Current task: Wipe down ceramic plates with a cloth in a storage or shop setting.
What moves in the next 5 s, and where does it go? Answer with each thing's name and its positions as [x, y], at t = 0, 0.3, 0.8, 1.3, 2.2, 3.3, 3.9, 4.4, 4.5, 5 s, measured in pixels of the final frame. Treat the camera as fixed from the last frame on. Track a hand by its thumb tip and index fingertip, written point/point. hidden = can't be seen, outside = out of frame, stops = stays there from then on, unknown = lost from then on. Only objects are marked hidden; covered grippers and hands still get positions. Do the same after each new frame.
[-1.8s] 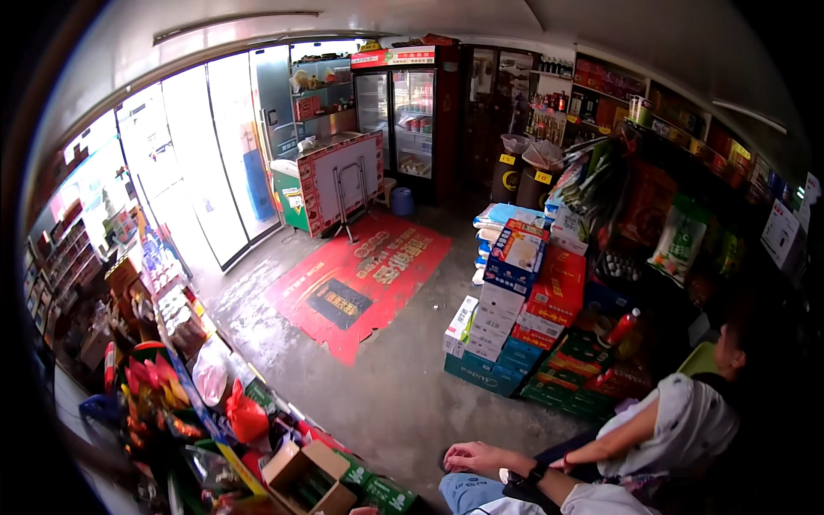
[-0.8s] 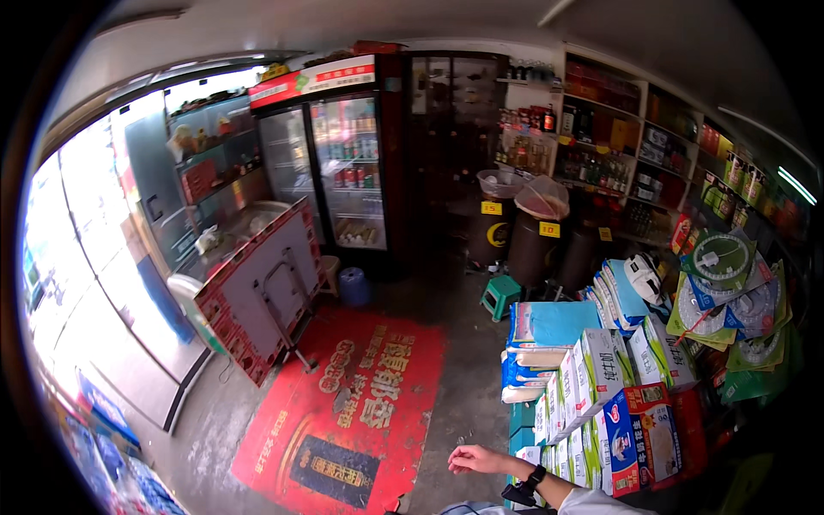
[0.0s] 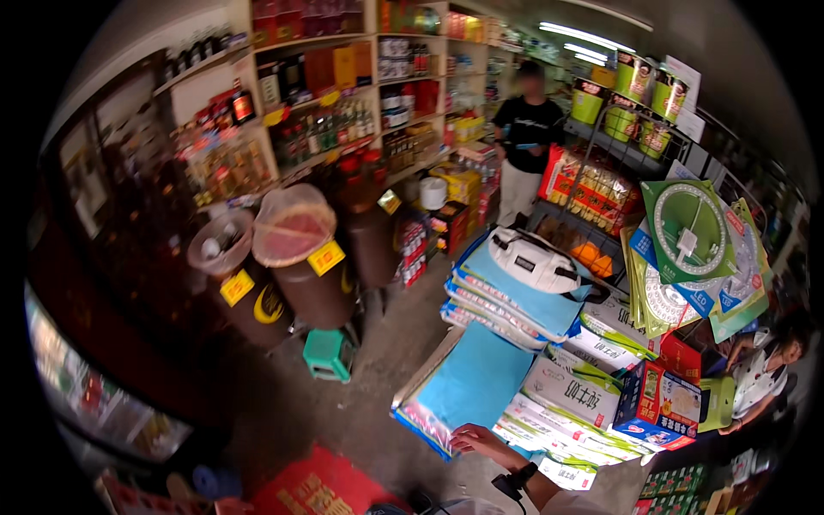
left hand: [231, 506]/[231, 499] [234, 326]/[239, 324] [340, 250]/[343, 251] [381, 292]/[386, 296] [351, 353]/[351, 359] outside outside [696, 503]/[685, 513] [708, 488]/[699, 497] [735, 405]/[732, 408]
right hand: [459, 438]/[454, 437] [454, 405]/[468, 397] [431, 423]/[451, 421] [430, 431]/[448, 427] [384, 353]/[385, 347] outside outside outside outside [722, 453]/[718, 449]

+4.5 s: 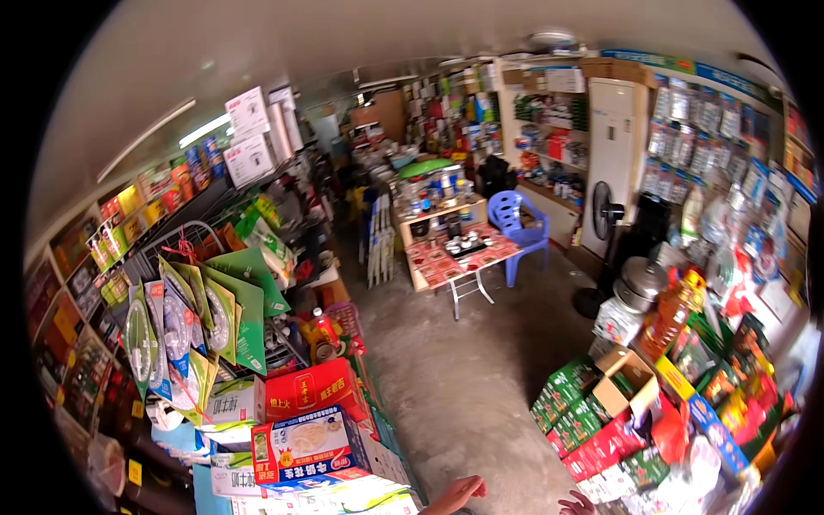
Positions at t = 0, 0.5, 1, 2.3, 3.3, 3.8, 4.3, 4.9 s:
left hand: [479, 479]/[481, 492] [460, 347]/[461, 351] [479, 275]/[481, 280] [549, 206]/[550, 209] [518, 209]/[519, 213] [507, 208]/[507, 211] [486, 193]/[487, 195] [460, 179]/[462, 181]
right hand: [577, 509]/[573, 494] [527, 380]/[520, 379] [533, 322]/[532, 322] [577, 192]/[575, 194] [566, 165]/[564, 167] [539, 158]/[538, 160] [524, 157]/[521, 160] [475, 160]/[474, 162]

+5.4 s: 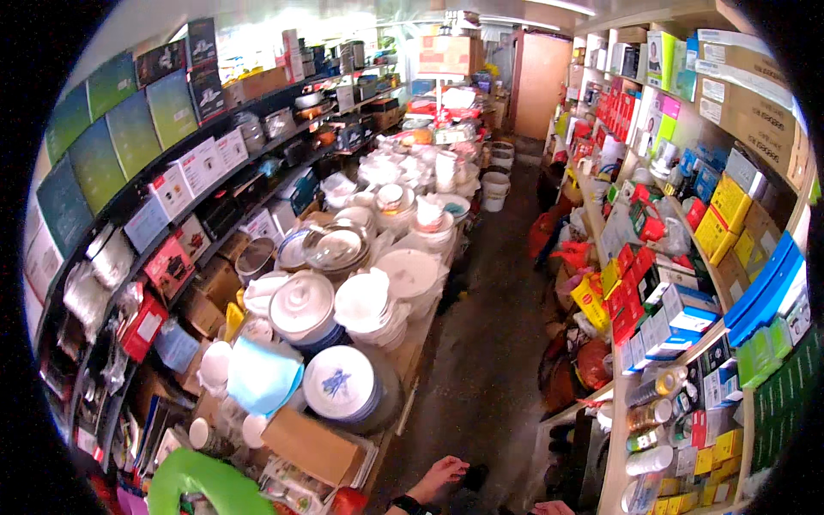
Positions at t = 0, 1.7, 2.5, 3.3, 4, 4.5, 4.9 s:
light blue cloth: [455, 207] [442, 201] [467, 201] [489, 240] [493, 238] [498, 229] [461, 227]
left hand: [459, 462]/[464, 464] [420, 268]/[425, 270] [429, 275]/[432, 278] [396, 299]/[372, 294] [384, 300]/[368, 300] [384, 302]/[374, 302] [385, 300]/[375, 303]
right hand: [549, 509]/[543, 506] [458, 222]/[453, 215] [471, 205]/[476, 206] [497, 245]/[498, 251] [503, 239]/[507, 242] [509, 230]/[512, 229] [478, 241]/[472, 248]

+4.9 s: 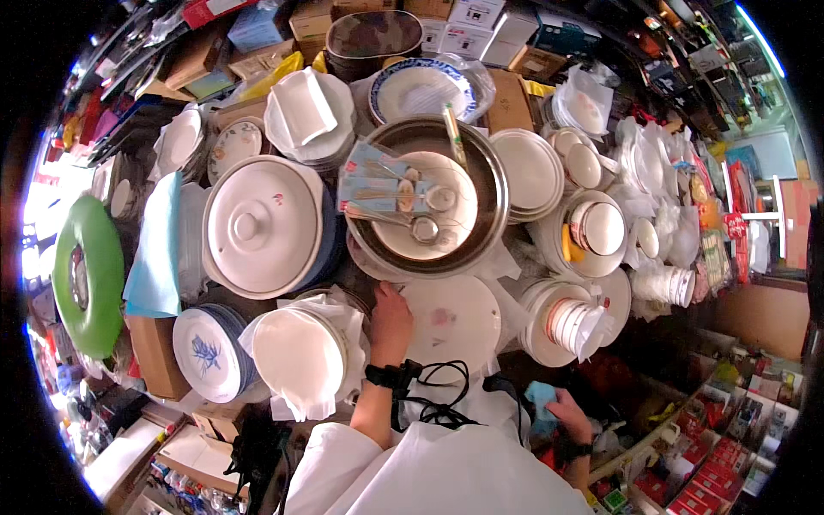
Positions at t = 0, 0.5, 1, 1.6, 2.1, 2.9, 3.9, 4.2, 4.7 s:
light blue cloth: [542, 406] [496, 373] [456, 389] [484, 376] [475, 351] [490, 323] [496, 345] [496, 383] [504, 386]
white foam wrapping sheet: [445, 327] [445, 327] [435, 324] [427, 336] [420, 333] [424, 332] [454, 340] [462, 371] [451, 390]
left hand: [397, 299]/[384, 286] [403, 305]/[387, 289] [414, 320]/[400, 298] [421, 344]/[416, 337] [414, 348]/[407, 339] [416, 346]/[409, 338] [483, 386]/[481, 372] [454, 363]/[450, 338] [425, 378]/[418, 370]
right hand: [536, 402]/[531, 383] [490, 374]/[490, 364] [464, 400]/[457, 378] [486, 391]/[476, 360] [476, 351]/[479, 320] [484, 331]/[510, 296] [482, 344]/[489, 334] [479, 388]/[480, 373] [488, 404]/[489, 375]

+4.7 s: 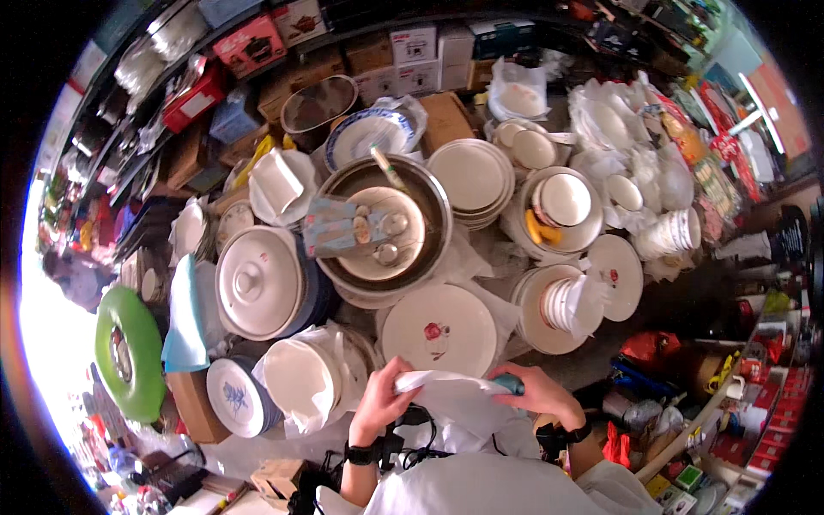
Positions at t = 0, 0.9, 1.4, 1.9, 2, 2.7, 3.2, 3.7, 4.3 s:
light blue cloth: [509, 384] [567, 395] [540, 388] [559, 379] [566, 375] [622, 185] [537, 126] [529, 114] [546, 151]
white foam wrapping sheet: [453, 397] [463, 389] [459, 374] [457, 376] [464, 378] [549, 269] [534, 141] [508, 122] [486, 168]
left hand: [418, 386]/[410, 379] [391, 351]/[388, 341] [410, 369]/[412, 328] [385, 349]/[388, 359] [394, 349]/[394, 367] [432, 336]/[444, 353] [432, 400]/[440, 402] [422, 397]/[429, 398] [402, 396]/[409, 398]
right hand: [495, 405]/[491, 377] [558, 390]/[560, 375] [525, 392]/[532, 371] [542, 379]/[552, 361] [548, 376]/[558, 359] [597, 173]/[595, 163] [513, 104]/[516, 98] [532, 112]/[528, 101] [527, 159]/[526, 145]

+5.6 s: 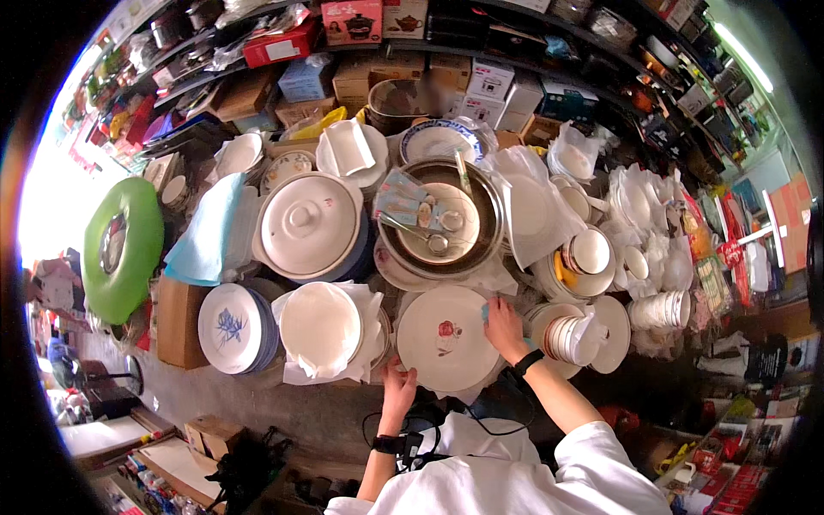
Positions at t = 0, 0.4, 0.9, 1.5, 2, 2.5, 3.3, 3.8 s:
light blue cloth: [487, 312] [491, 307] [491, 308] [493, 311] [499, 321] [538, 342] [518, 334] [384, 320]
large white plate with red rose: [448, 337] [448, 336] [448, 337] [446, 338] [449, 344] [455, 355] [397, 360] [398, 386]
left hand: [414, 372]/[401, 356] [418, 369]/[401, 351] [417, 368]/[399, 354] [417, 369]/[394, 350] [414, 371]/[394, 350] [370, 368]/[392, 350] [308, 416]/[318, 371] [287, 419]/[319, 373]
right hand: [489, 323]/[492, 304] [489, 317]/[497, 298] [488, 315]/[497, 305] [484, 312]/[494, 301] [487, 320]/[493, 310] [523, 335]/[527, 327] [526, 333]/[508, 297] [404, 336]/[351, 357]

